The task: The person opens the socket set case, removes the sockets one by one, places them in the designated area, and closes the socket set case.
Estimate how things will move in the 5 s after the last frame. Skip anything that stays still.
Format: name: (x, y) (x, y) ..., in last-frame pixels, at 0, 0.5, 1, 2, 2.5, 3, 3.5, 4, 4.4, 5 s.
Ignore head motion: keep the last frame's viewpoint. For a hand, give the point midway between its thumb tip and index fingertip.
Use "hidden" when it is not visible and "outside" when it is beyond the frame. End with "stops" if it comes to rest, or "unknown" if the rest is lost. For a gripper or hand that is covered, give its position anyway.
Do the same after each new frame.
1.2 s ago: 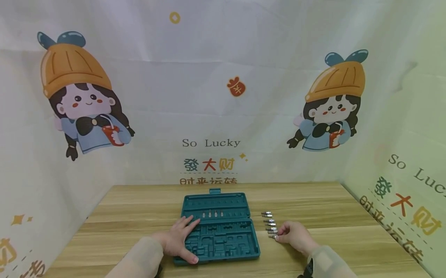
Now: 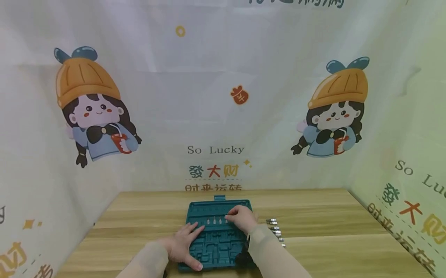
small silver bit socket: (226, 221) (226, 220) (226, 221) (227, 216) (237, 209) (258, 215) (275, 227) (282, 245) stops
right hand: (221, 211) (222, 214) (221, 214) (221, 210) (230, 206) (251, 209) (268, 221) (275, 239) (273, 239) (272, 233)

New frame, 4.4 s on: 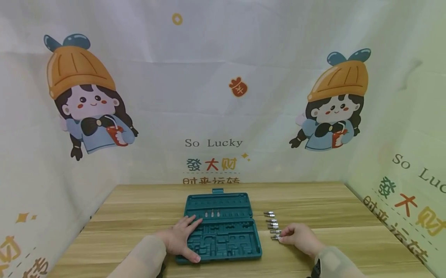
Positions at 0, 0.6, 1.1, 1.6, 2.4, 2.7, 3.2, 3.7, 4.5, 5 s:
small silver bit socket: (218, 215) (218, 215) (218, 215) (218, 215) (217, 215) (217, 215) (216, 215) (219, 209) (229, 206) (257, 211)
right hand: (270, 232) (270, 226) (228, 199) (212, 204) (212, 209) (212, 208) (212, 209) (213, 201) (226, 201) (250, 206)

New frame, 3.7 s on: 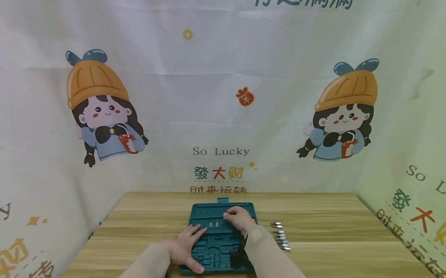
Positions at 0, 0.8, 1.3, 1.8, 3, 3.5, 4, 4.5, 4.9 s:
small silver bit socket: (225, 217) (235, 214) (263, 220) (280, 234) (286, 251) stops
right hand: (220, 209) (232, 210) (257, 215) (272, 228) (279, 244) (265, 227) (227, 211) (213, 211) (213, 215)

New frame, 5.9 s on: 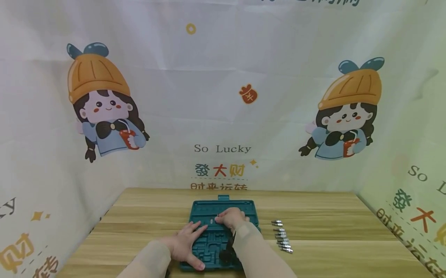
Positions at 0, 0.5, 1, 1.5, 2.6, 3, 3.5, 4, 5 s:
small silver bit socket: (217, 219) (218, 213) (222, 208) (239, 212) (284, 239) (289, 252) (287, 253) (288, 254) hidden
right hand: (213, 212) (213, 206) (218, 205) (235, 207) (275, 233) (279, 244) (278, 247) (281, 247) (239, 215)

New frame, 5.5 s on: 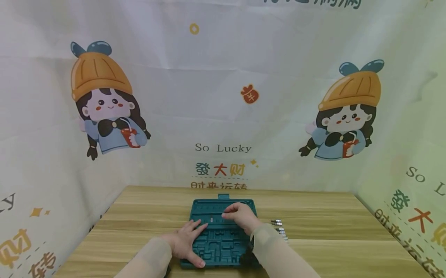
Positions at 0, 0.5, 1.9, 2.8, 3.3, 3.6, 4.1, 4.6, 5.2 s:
small silver bit socket: (212, 220) (212, 220) (212, 220) (211, 219) (211, 215) (213, 211) (230, 212) (256, 220) (280, 239)
right hand: (218, 208) (208, 208) (207, 213) (207, 212) (207, 209) (208, 206) (224, 207) (250, 215) (271, 232)

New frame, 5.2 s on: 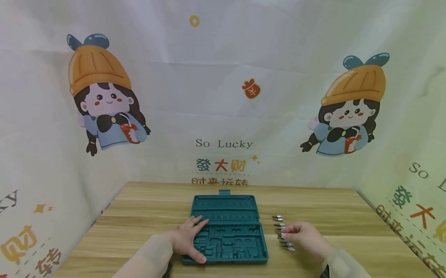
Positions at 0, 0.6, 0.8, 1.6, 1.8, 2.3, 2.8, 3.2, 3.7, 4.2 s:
teal plastic socket set case: (224, 229) (224, 229) (224, 229) (224, 229) (224, 229) (224, 229) (224, 237) (226, 242) (224, 238) (222, 239)
small silver bit socket: (281, 235) (290, 252) (290, 252) (290, 252) (290, 252) hidden hidden hidden hidden hidden
right hand: (272, 228) (281, 244) (281, 244) (281, 238) (275, 225) (248, 193) (246, 197) (246, 200) (247, 194) (246, 192)

